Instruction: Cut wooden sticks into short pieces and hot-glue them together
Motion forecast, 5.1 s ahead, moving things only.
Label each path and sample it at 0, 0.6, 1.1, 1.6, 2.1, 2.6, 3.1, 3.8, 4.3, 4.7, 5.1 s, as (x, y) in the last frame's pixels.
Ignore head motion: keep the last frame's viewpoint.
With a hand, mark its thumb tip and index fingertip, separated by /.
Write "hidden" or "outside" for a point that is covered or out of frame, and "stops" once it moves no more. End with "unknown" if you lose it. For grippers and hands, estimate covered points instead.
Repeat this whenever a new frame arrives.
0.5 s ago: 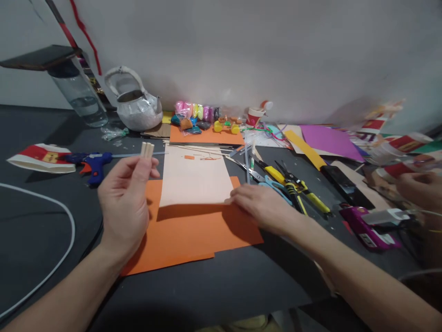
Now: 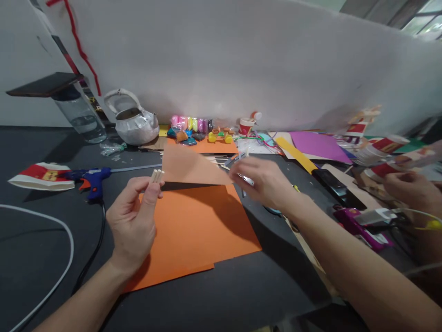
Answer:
pale pink paper sheet: (193, 167) (198, 192) stops
short wooden stick pieces: (157, 177) (210, 216) (211, 217) (214, 225) (209, 222) (203, 218) (208, 230) (212, 231) stops
left hand: (157, 183)/(164, 189) (206, 218)/(208, 223) (212, 221)/(208, 229) (208, 221)/(202, 239) (212, 225)/(207, 235) (207, 217)/(219, 212) (217, 225)/(224, 244) (217, 224)/(224, 238) (218, 226)/(226, 238) (218, 228)/(229, 234) unknown
right hand: (232, 176)/(230, 182) (208, 220)/(209, 224) (214, 214)/(221, 229) (211, 230)/(215, 233) (213, 220)/(217, 234) (206, 220)/(200, 232) (209, 246)/(201, 219) (209, 243)/(204, 223) (210, 242)/(203, 223) (209, 246)/(202, 219) (208, 242)/(205, 220)

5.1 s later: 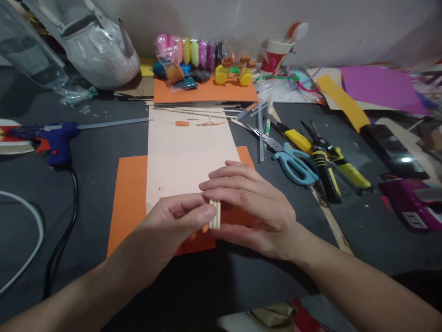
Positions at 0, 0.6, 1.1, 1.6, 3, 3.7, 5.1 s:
short wooden stick pieces: (215, 214) (212, 213) (210, 210) (206, 201) (205, 199) (210, 195) (214, 211)
right hand: (207, 230)/(202, 200) (207, 229)/(201, 201) (204, 230)/(198, 194) (201, 217)/(198, 190) (203, 207)/(200, 182) (207, 219)/(207, 182) (229, 209)/(217, 206)

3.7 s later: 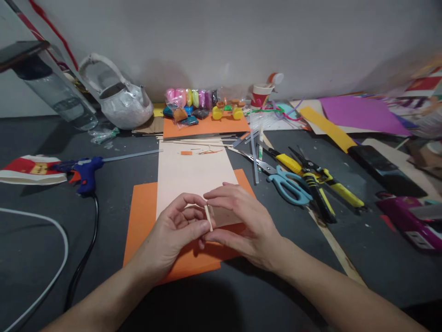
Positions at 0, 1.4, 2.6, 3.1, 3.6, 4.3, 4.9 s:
blue hot glue gun: (83, 170) (83, 170) (83, 170) (81, 167) (91, 140) (187, 90) (252, 145)
flattened red and white paper cup: (32, 171) (32, 171) (32, 171) (32, 171) (61, 146) outside (142, 162)
short wooden stick pieces: (209, 218) (211, 232) (209, 224) (155, 231) (165, 264) hidden (76, 184)
left hand: (211, 221)/(204, 206) (210, 235)/(226, 230) (215, 257)/(207, 209) (167, 250)/(133, 203) (180, 268)/(138, 238) unknown
right hand: (206, 238)/(205, 207) (223, 230)/(213, 227) (220, 195)/(213, 180) (47, 173)/(52, 157) (80, 162)/(91, 149) (162, 136)/(167, 128) (247, 169)/(248, 166)

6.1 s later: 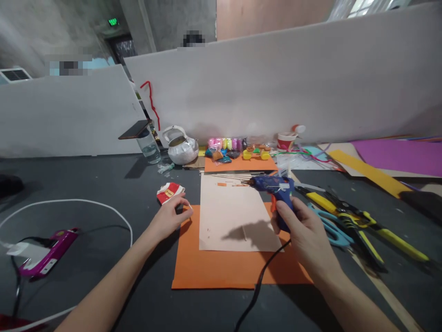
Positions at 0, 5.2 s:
blue hot glue gun: (278, 189) (268, 220)
short wooden stick pieces: (189, 213) (214, 214)
left hand: (192, 209)/(190, 210) (214, 222)/(212, 204)
right hand: (275, 200)/(277, 212) (259, 240)/(259, 243)

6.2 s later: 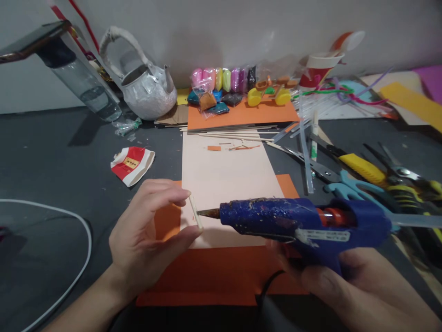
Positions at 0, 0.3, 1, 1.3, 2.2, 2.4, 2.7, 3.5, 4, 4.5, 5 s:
blue hot glue gun: (307, 226) (307, 228) (307, 228) (307, 229) (304, 227) (302, 225) (282, 191) (159, 159) (154, 163) stops
short wooden stick pieces: (195, 211) (193, 212) (190, 208) (190, 208) (189, 207) (188, 207) (183, 210) (57, 155) (212, 226) (219, 224) (221, 232)
short wooden stick: hidden hidden hidden hidden hidden hidden (245, 220) (245, 220) (245, 220) (245, 220) (226, 231)
left hand: (197, 222)/(192, 195) (196, 221)/(192, 193) (197, 218)/(188, 192) (196, 217)/(187, 192) (197, 216)/(186, 190) (194, 214)/(185, 191) (190, 218)/(179, 196) (83, 164)/(28, 140) (208, 231)/(206, 214) (216, 228)/(216, 216) (222, 238)/(218, 225)
right hand: (286, 266)/(283, 264) (285, 263)/(281, 263) (282, 265)/(275, 269) (285, 265)/(276, 268) (280, 258)/(273, 262) (277, 257)/(270, 263) (269, 214)/(264, 227) (136, 167)/(143, 165) (243, 208)/(239, 206) (231, 219)/(239, 215) (231, 230)/(232, 227)

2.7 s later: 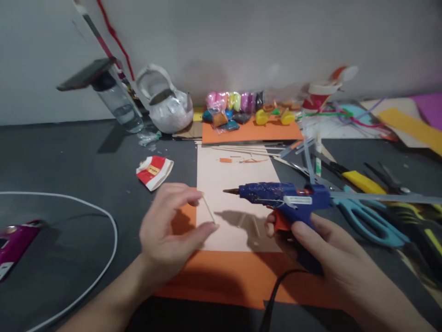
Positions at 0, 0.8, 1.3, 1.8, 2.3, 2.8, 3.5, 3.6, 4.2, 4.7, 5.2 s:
blue hot glue gun: (290, 201) (178, 168) (173, 171) stops
short wooden stick pieces: (209, 210) (124, 163) (229, 227) (232, 228) (234, 237) (235, 236) (235, 235) (235, 235) (235, 236) (235, 234) (240, 230)
short wooden stick: (256, 228) (256, 228) (256, 228) (256, 228) (239, 236) (238, 235) (238, 234) (238, 234) (238, 235) (237, 234) (242, 230)
left hand: (212, 218)/(209, 198) (139, 170)/(109, 152) (225, 232)/(224, 216) (230, 233)/(230, 221) (235, 242)/(230, 230) (239, 243)/(232, 229) (238, 239)/(233, 228) (238, 239)/(233, 229) (232, 236)/(231, 223) (240, 240)/(232, 225) (238, 242)/(232, 226)
right hand: (279, 219)/(274, 232) (160, 174)/(164, 173) (254, 215)/(251, 213) (243, 225)/(249, 222) (243, 235)/(243, 233) (245, 234)/(244, 239) (245, 234)/(249, 244) (244, 233)/(249, 243) (242, 232)/(247, 240) (234, 233)/(243, 238) (243, 231)/(243, 227)

